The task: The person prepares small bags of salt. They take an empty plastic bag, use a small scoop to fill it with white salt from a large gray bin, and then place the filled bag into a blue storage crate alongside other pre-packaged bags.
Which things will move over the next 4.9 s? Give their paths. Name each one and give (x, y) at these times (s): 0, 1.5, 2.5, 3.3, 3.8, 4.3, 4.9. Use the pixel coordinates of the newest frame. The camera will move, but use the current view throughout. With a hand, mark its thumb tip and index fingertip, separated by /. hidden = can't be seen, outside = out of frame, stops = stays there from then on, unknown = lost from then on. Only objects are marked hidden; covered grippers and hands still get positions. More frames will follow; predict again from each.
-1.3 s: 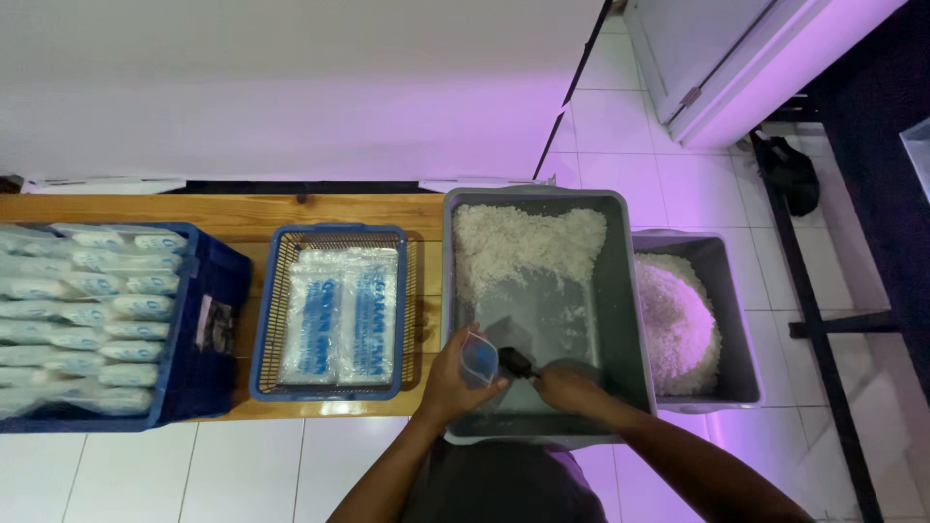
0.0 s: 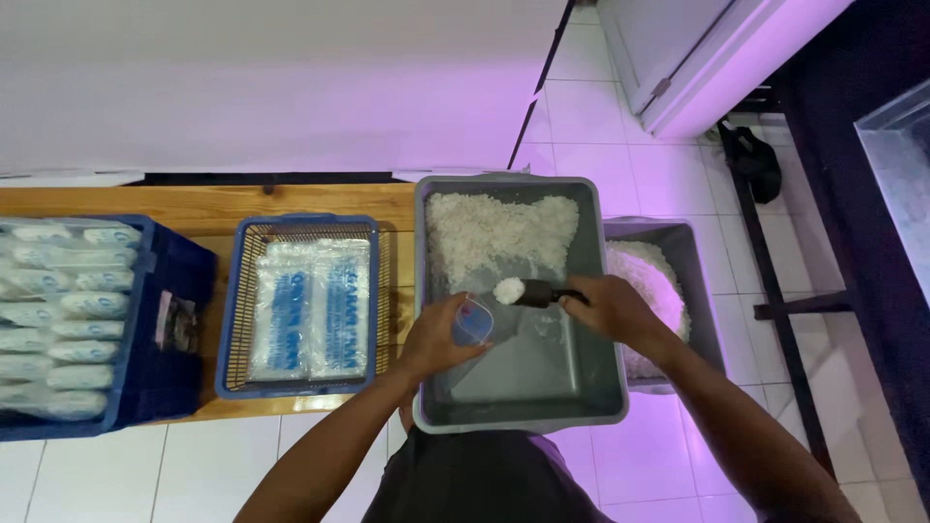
clear plastic bag with blue print: (472, 323) (466, 318) (475, 296) (471, 294) stops
small black scoop: (532, 293) (490, 271) (527, 257) (549, 262) (529, 255) (527, 249) (495, 273)
left hand: (488, 350)/(470, 295) (482, 344)/(459, 290) (487, 325)/(467, 271) (484, 318)/(463, 268) stops
right hand: (563, 304)/(568, 299) (507, 294)/(511, 295) (565, 267)/(554, 251) (580, 277)/(575, 263) (544, 270)/(548, 262) (550, 270)/(548, 258) (518, 272)/(515, 264)

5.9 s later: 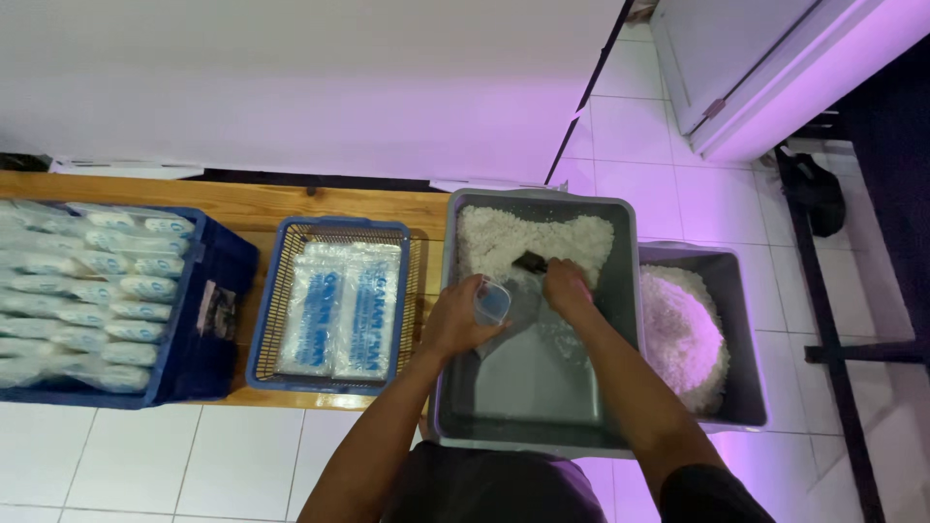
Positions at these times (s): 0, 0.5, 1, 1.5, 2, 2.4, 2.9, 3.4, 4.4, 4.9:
small black scoop: (532, 263) (550, 261) (519, 285) (530, 271) (522, 287) (515, 269) (548, 275) (506, 294) (541, 253) (557, 257)
right hand: (552, 275)/(554, 275) (578, 275)/(573, 263) (547, 287)/(543, 273) (568, 285)/(564, 271) (538, 304)/(538, 304) (531, 285)/(530, 279) (583, 283)/(575, 268) (530, 293)/(532, 290) (559, 270)/(560, 265) (583, 270)/(579, 259)

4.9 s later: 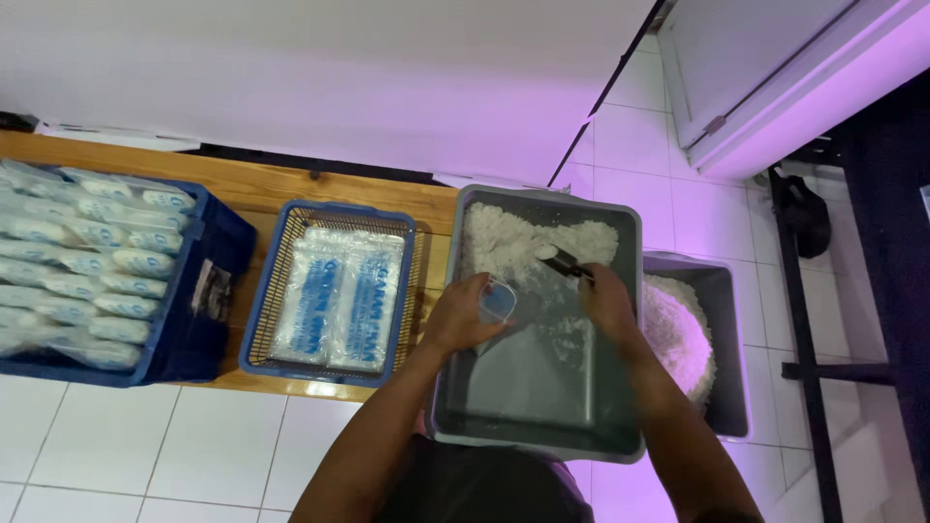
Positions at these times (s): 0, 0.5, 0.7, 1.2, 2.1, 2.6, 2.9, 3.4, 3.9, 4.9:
small black scoop: (561, 261) (532, 288) (512, 291) (558, 310) (549, 266) (536, 286) (514, 294) (541, 317) (512, 260) (523, 290)
right hand: (586, 277)/(582, 265) (566, 292)/(564, 281) (541, 294)/(534, 284) (578, 321)/(580, 323) (568, 284)/(568, 272) (572, 292)/(565, 275) (539, 298)/(537, 288) (559, 331)/(563, 329) (526, 274)/(529, 273) (555, 297)/(552, 282)

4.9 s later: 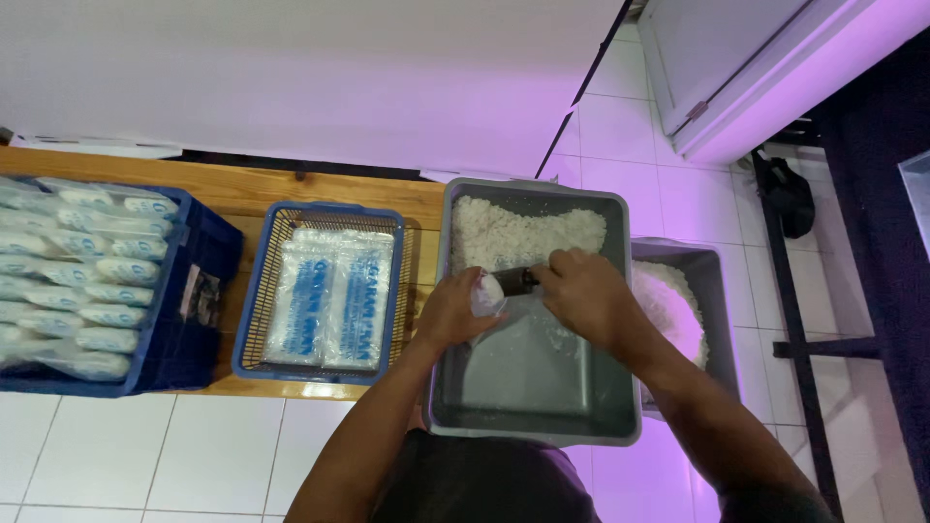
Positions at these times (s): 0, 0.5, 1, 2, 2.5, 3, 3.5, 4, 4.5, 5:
small black scoop: (513, 282) (558, 271) (549, 253) (540, 275) (516, 284) (531, 300) (513, 252) (552, 262) (506, 286) (571, 283)
right hand: (545, 287)/(541, 272) (585, 290)/(587, 279) (568, 268)/(569, 261) (578, 283)/(570, 267) (547, 289)/(549, 282) (549, 311)/(550, 308) (526, 266)/(527, 262) (581, 276)/(575, 261) (538, 291)/(536, 278) (592, 294)/(598, 297)

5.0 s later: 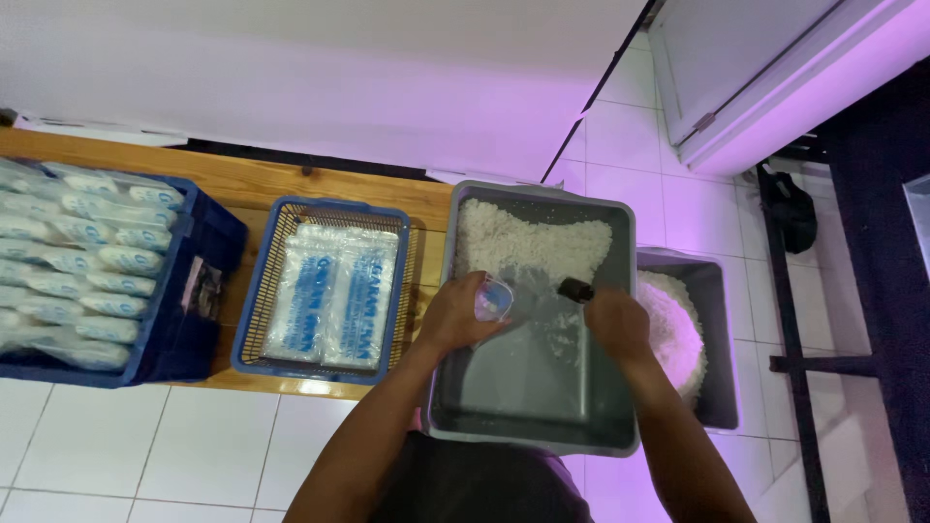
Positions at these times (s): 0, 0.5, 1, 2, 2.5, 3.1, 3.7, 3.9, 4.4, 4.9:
small black scoop: (575, 291) (544, 251) (557, 262) (526, 285) (565, 288) (536, 256) (551, 279) (525, 291) (522, 284) (546, 294)
right hand: (596, 302)/(602, 306) (559, 266)/(561, 259) (577, 280)/(575, 270) (556, 292)/(566, 289) (581, 300)/(586, 303) (553, 271)/(553, 264) (588, 288)/(579, 274) (555, 299)/(554, 286) (561, 291)/(559, 278) (563, 304)/(566, 300)

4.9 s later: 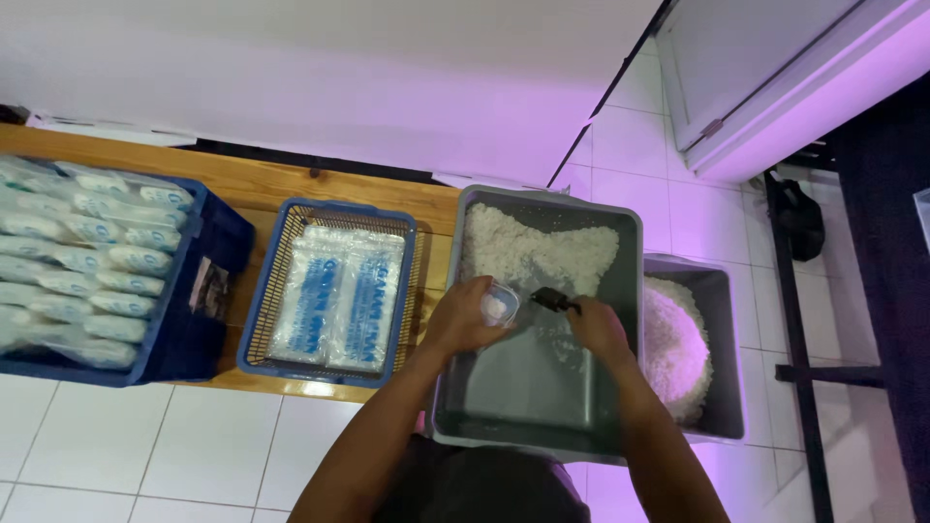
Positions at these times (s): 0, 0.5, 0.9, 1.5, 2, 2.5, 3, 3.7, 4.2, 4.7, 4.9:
clear plastic bag with blue print: (498, 305) (496, 306) (496, 304) (495, 304) (498, 304) (498, 304) (499, 303) (496, 305) (497, 302) (494, 308) (506, 323)
small black scoop: (551, 299) (515, 259) (542, 261) (520, 293) (559, 268) (533, 266) (538, 261) (521, 295) (577, 296) (570, 337) (589, 338)
left hand: (511, 330)/(493, 281) (510, 329)/(492, 281) (508, 325)/(492, 279) (510, 328)/(492, 278) (512, 330)/(492, 279) (511, 327)/(495, 278) (512, 327)/(492, 277) (510, 327)/(494, 277) (511, 324)/(493, 280) (506, 325)/(492, 291) (507, 342)/(508, 301)
right hand: (568, 310)/(571, 306) (529, 273)/(532, 270) (568, 278)/(563, 267) (546, 299)/(541, 285) (582, 286)/(583, 276) (542, 279)/(547, 277) (558, 277)/(558, 268) (551, 304)/(548, 291) (595, 328)/(596, 304) (566, 378)/(567, 365) (555, 357)/(550, 354)

